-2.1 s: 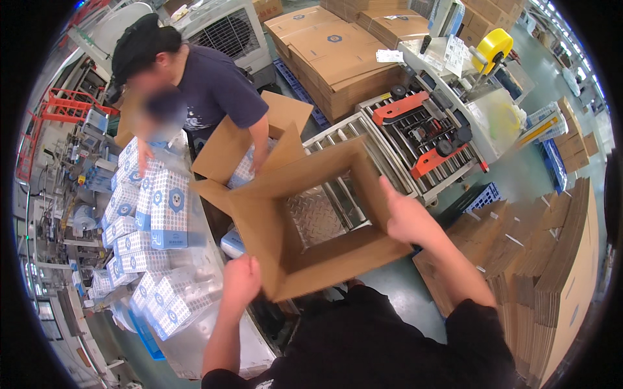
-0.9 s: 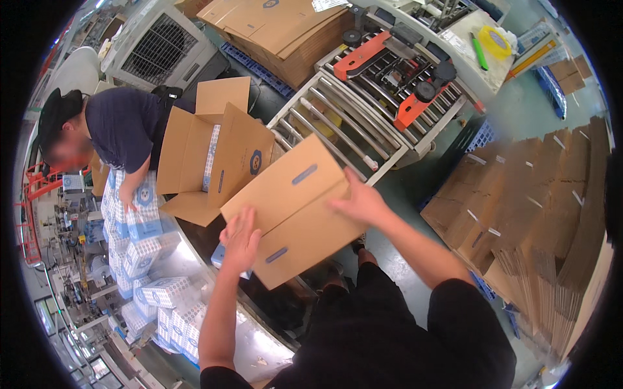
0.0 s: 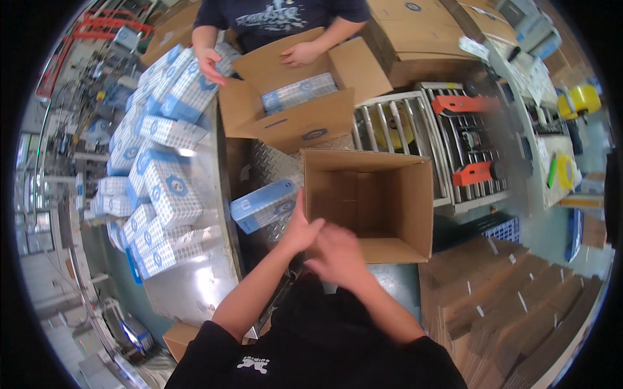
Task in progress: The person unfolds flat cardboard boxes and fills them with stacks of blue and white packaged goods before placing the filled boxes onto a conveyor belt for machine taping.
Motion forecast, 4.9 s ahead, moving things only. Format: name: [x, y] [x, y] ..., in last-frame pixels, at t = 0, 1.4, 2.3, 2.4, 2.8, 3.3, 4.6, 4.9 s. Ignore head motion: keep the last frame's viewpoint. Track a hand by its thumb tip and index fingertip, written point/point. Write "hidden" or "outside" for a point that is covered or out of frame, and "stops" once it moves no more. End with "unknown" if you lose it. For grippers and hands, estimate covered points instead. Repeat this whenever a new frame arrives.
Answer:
brown cardboard box: [366, 206] [302, 204] [312, 212] [315, 207] [273, 225] stops
blue and white tissue pack: [265, 205] [197, 206] [322, 219] stops
blue and white tissue pack: [158, 235] [158, 235] [158, 235] [158, 235] [158, 235] [136, 278] [241, 190] [283, 201]
blue and white tissue pack: [172, 193] [172, 193] [172, 193] [172, 193] [172, 193] [175, 182] [394, 221] [395, 277]
left hand: [323, 220]/[308, 191] [173, 237]/[186, 210] [284, 244]/[263, 218] [285, 239]/[267, 216] [173, 244]/[161, 237] [176, 257]/[160, 257] [256, 203]/[237, 176] [299, 217]/[304, 189]
right hand: [314, 260]/[316, 232] [360, 207]/[361, 194] [388, 207]/[391, 188] [383, 202]/[383, 185] [259, 200]/[251, 175] [179, 204]/[176, 167] [404, 206]/[421, 173] [382, 247]/[408, 221]

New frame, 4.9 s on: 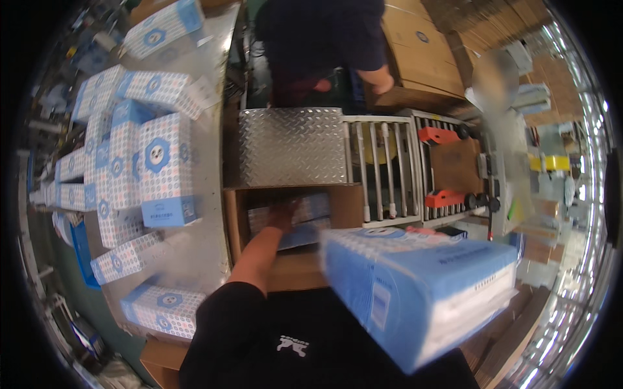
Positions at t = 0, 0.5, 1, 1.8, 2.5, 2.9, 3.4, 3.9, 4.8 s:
blue and white tissue pack: [419, 287] [297, 202] [274, 244] hidden hidden hidden hidden hidden hidden
blue and white tissue pack: [127, 260] [127, 260] [124, 272] [140, 278] [223, 289] [295, 254] [311, 269] stops
blue and white tissue pack: [167, 170] [167, 170] [167, 170] [241, 187] [294, 257] stops
blue and white tissue pack: [125, 160] [125, 160] [125, 160] [125, 160] [125, 160] [170, 130] [250, 181] [267, 141] [256, 163]
left hand: [292, 225]/[300, 198] [293, 245]/[295, 224] [144, 280]/[125, 262] [114, 305]/[116, 286] [187, 240]/[207, 232] [165, 173]/[139, 166] [197, 311]/[160, 293] [233, 338]/[234, 337] outside/[206, 387]
right hand: [418, 267]/[434, 248] [302, 209]/[308, 185] [216, 194]/[227, 191] [269, 212]/[269, 155] [273, 271]/[242, 233] [320, 239]/[313, 221] [260, 214]/[250, 207] [289, 159]/[277, 155] [279, 191]/[258, 184]

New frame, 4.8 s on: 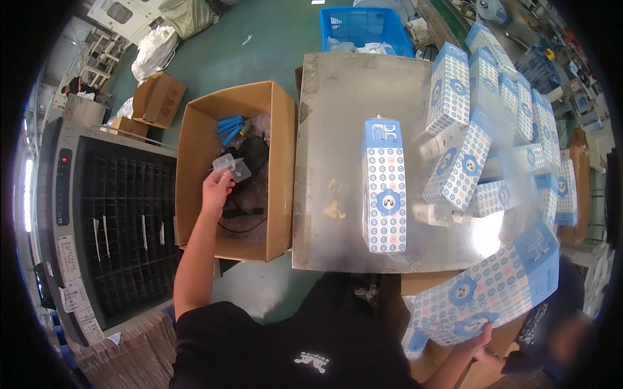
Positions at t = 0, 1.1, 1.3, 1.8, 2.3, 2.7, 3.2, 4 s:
blue and white tissue pack: [484, 290] [435, 378] [445, 370] [455, 353] [434, 312] [443, 300] [431, 300] [430, 314]
small clear plastic pieces: [232, 168] [427, 290] [431, 295] [427, 294] [438, 271] [332, 163] hidden hidden
left hand: [229, 171]/[232, 171] [424, 298]/[427, 295] [423, 297]/[430, 290] [422, 302]/[422, 299] [437, 284]/[438, 280] [337, 164]/[338, 158] [239, 172]/[222, 150] [429, 260]/[421, 258]
right hand: [489, 327]/[484, 304] outside/[422, 386] outside/[432, 382] [436, 368]/[449, 363] [430, 337]/[455, 338] [443, 296]/[453, 284] [429, 282]/[433, 271] [393, 323]/[406, 329]

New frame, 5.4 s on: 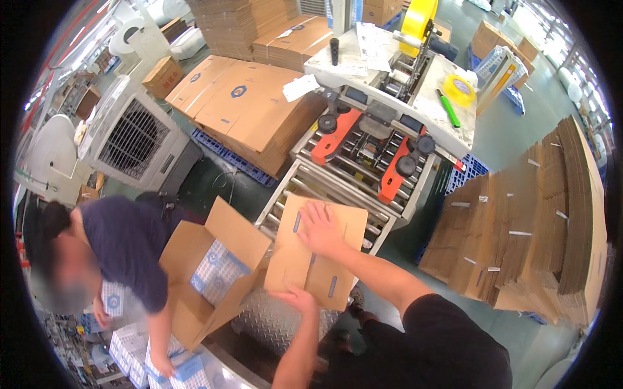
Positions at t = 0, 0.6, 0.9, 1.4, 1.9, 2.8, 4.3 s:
brown cardboard box: [315, 251] [364, 150] [393, 164] [393, 164] [393, 164] hidden hidden
brown cardboard box: [589, 214] [589, 214] [589, 214] [594, 239] hidden [317, 343] [297, 363]
left hand: [291, 286]/[270, 291] [329, 184]/[310, 188] [344, 295]/[333, 286] [317, 347]/[315, 339] [322, 348]/[313, 332] outside [279, 372]/[257, 364]
right hand: [302, 228]/[305, 206] [332, 183]/[339, 159] [406, 241]/[403, 226] [582, 285]/[582, 280] unknown

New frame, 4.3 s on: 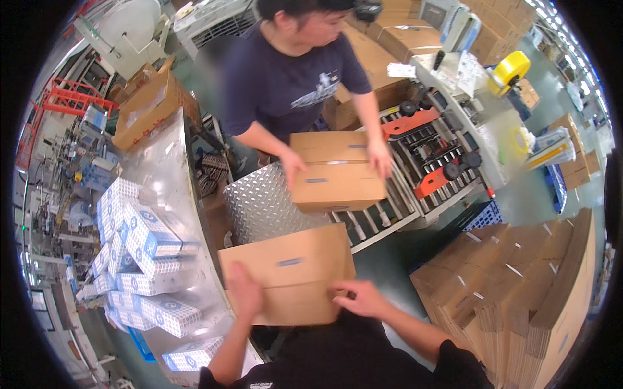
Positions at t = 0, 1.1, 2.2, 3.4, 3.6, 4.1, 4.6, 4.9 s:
brown cardboard box: [287, 275] [304, 244] [260, 257] [274, 254] stops
blue and white tissue pack: [193, 357] [193, 357] [193, 357] [193, 357] [193, 357] [193, 357] [193, 357] [208, 367]
blue and white tissue pack: hidden hidden [162, 311] [165, 315] [210, 309] [281, 271] [284, 281] [284, 281]
blue and white tissue pack: hidden hidden [162, 285] [196, 252] [237, 224] [338, 241] [281, 253] [270, 267]
left hand: [258, 281]/[244, 264] [273, 263]/[246, 236] [239, 307]/[227, 302] [188, 334]/[174, 317] [209, 325]/[193, 298] [278, 290]/[283, 272] [265, 295]/[265, 283] [199, 367]/[195, 373]
right hand: [340, 296]/[340, 278] [282, 298]/[274, 277] [302, 234]/[311, 220] [250, 274]/[232, 241] [288, 258]/[273, 234] [361, 205]/[350, 180] [305, 261]/[288, 251] [291, 273]/[288, 268]

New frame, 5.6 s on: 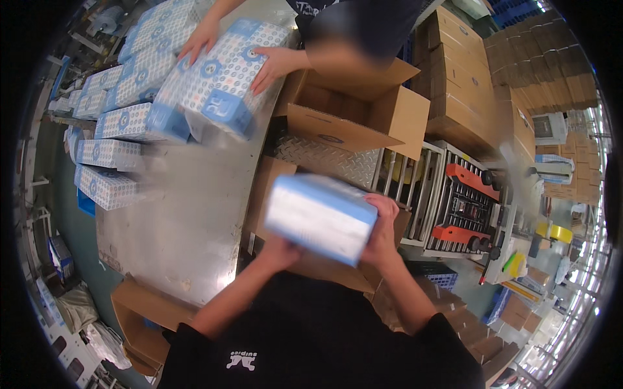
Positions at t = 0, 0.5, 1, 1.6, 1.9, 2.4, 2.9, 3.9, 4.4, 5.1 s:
blue and white tissue pack: [321, 218] [337, 193] [333, 183] [333, 183] [333, 183] [333, 183] [333, 183] [333, 183] [333, 183] hidden
small clear plastic pieces: hidden hidden hidden hidden hidden [180, 323] [178, 296] [336, 254] [259, 209] hidden
left hand: [310, 240]/[300, 206] [277, 254]/[273, 239] [186, 316]/[187, 316] [208, 307]/[207, 306] [195, 309]/[194, 308] [185, 321]/[179, 319] [171, 292]/[161, 277] [349, 228]/[357, 221] [250, 203]/[257, 193] [142, 240]/[125, 233]
right hand: [343, 233]/[369, 196] [323, 207]/[313, 183] [363, 201]/[358, 191] [365, 195]/[363, 191] [361, 191]/[357, 188] [336, 187]/[333, 184] [256, 236]/[242, 228] [388, 216]/[383, 212] [362, 238]/[365, 222] [184, 139]/[179, 105]

